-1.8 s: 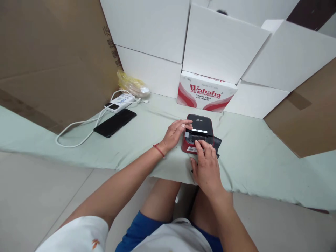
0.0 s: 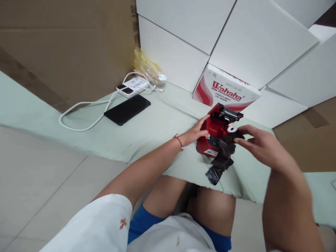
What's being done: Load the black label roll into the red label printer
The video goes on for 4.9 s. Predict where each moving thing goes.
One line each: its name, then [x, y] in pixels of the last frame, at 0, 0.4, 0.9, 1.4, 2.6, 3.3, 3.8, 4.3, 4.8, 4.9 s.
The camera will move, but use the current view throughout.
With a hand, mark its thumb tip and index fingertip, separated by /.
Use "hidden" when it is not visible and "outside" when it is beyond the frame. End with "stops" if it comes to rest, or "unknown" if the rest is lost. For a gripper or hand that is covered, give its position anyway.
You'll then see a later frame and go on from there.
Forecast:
red label printer with black lid: [216, 133] [218, 134] [218, 134] [215, 136] [218, 134] [223, 137] [220, 136] [218, 134] stops
black label roll: [235, 134] [240, 164] [238, 169] stops
black label roll: [219, 169] [219, 169] [245, 167] [217, 129] [222, 133] hidden hidden [217, 133] [216, 131] [225, 131]
left hand: [210, 135]/[211, 115] [209, 135]/[211, 115] [209, 135]/[211, 116] [209, 135]/[210, 113] [209, 128]/[211, 113] [212, 128]/[215, 122] [208, 136]/[210, 107] [209, 137]/[210, 113] [208, 135]/[211, 116] [208, 135]/[211, 116]
right hand: [236, 139]/[235, 133] [246, 160]/[244, 158] [240, 163]/[234, 157] [218, 132]/[213, 126] [218, 157]/[216, 143] [217, 159]/[217, 144] [217, 160]/[218, 144] [223, 151]/[220, 143] [219, 135]/[217, 130] [227, 136]/[225, 131]

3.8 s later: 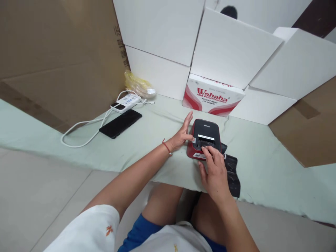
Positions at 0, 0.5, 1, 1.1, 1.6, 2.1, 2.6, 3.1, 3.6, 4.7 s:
black label roll: [232, 167] [232, 167] [232, 167] [232, 167] [232, 167] [232, 169] [207, 134] [203, 134] [200, 135] hidden
black label roll: hidden [202, 136] [204, 134] [210, 132] [222, 159] [216, 166] stops
left hand: [193, 139]/[193, 112] [194, 140]/[195, 118] [193, 139]/[197, 120] [193, 139]/[197, 120] [194, 139]/[196, 118] [194, 139]/[195, 118] [194, 138]/[194, 117] [194, 138]/[195, 117] [194, 139]/[197, 118] [193, 130]/[198, 138]
right hand: [202, 162]/[200, 146] [205, 152]/[204, 145] [206, 137]/[205, 133] [211, 137]/[211, 133] [228, 156]/[225, 153] [234, 170]/[228, 164] [209, 137]/[204, 131] [204, 134]/[201, 128] [200, 160]/[198, 147] [200, 159]/[200, 146]

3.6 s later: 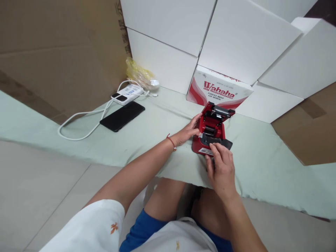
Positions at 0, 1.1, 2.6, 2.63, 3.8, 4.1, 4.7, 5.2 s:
black label roll: [209, 131] hidden [208, 129] [208, 129] [240, 161] stops
black label roll: [221, 162] [221, 162] [221, 162] [221, 162] [241, 154] [213, 129] [208, 132] [212, 130]
left hand: [201, 134]/[204, 113] [203, 126]/[206, 134] [199, 135]/[203, 115] stops
right hand: [209, 156]/[208, 143] [207, 155]/[209, 142] [211, 132]/[209, 129] [212, 132]/[210, 129] [237, 153]/[228, 148] [215, 131]/[209, 125] [212, 145]/[208, 139] [210, 156]/[211, 142]

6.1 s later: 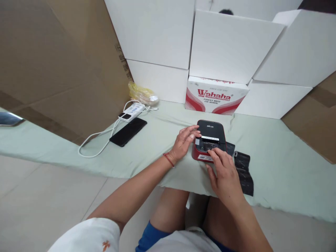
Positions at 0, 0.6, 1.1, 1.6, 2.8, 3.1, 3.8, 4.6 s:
black label roll: [243, 165] [243, 165] [243, 165] [243, 165] [240, 158] [206, 133] [199, 136] hidden
black label roll: [207, 137] [206, 137] [208, 135] hidden [222, 170] stops
left hand: [194, 137]/[200, 130] [198, 144]/[195, 119] [198, 142]/[198, 121] [198, 141]/[199, 122] unknown
right hand: [210, 165]/[207, 152] [210, 166]/[207, 152] [210, 137]/[208, 135] unknown

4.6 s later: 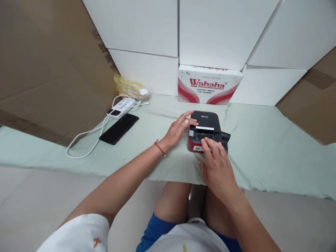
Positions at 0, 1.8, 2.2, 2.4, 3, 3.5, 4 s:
black label roll: hidden [230, 144] [219, 162] stops
black label roll: [218, 159] [218, 159] [216, 157] [222, 152] [197, 123] [187, 125] [197, 126]
left hand: [189, 118]/[196, 113] [191, 133]/[191, 114] [192, 133]/[192, 113] [191, 134]/[192, 114] [191, 134]/[191, 114] [192, 133]/[192, 114] [188, 99]/[192, 93]
right hand: [203, 159]/[200, 140] [252, 144]/[248, 141] [220, 144]/[217, 142] [228, 154]/[222, 151] [203, 125]/[200, 123] [203, 148]/[198, 139] [205, 158]/[199, 139]

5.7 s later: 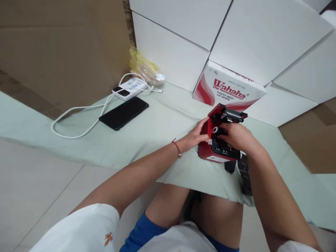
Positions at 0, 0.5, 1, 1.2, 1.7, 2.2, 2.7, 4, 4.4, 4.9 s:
red label printer with black lid: [219, 137] [221, 137] [221, 136] [221, 136] [219, 137] [219, 138] [221, 136] [227, 140] [222, 139] [220, 136]
black label roll: [244, 172] [244, 172] [245, 165] [256, 180] [223, 133] [218, 131] [219, 136] hidden hidden [219, 135]
black label roll: [220, 132] [246, 165] [232, 175] stops
left hand: [210, 140]/[210, 117] [210, 139]/[212, 118] [210, 139]/[212, 118] [210, 139]/[212, 118] [210, 139]/[212, 118] [210, 140]/[211, 118] [211, 139]/[212, 118] [214, 138]/[216, 131] [211, 142]/[208, 111] [211, 141]/[212, 118]
right hand: [221, 137]/[219, 130] [245, 168]/[240, 165] [247, 163]/[242, 157] [257, 180]/[251, 175] [227, 137]/[223, 130] [222, 132]/[218, 129] [225, 154]/[221, 144] [218, 168]/[224, 149] [217, 168]/[225, 148] [237, 149]/[233, 139]

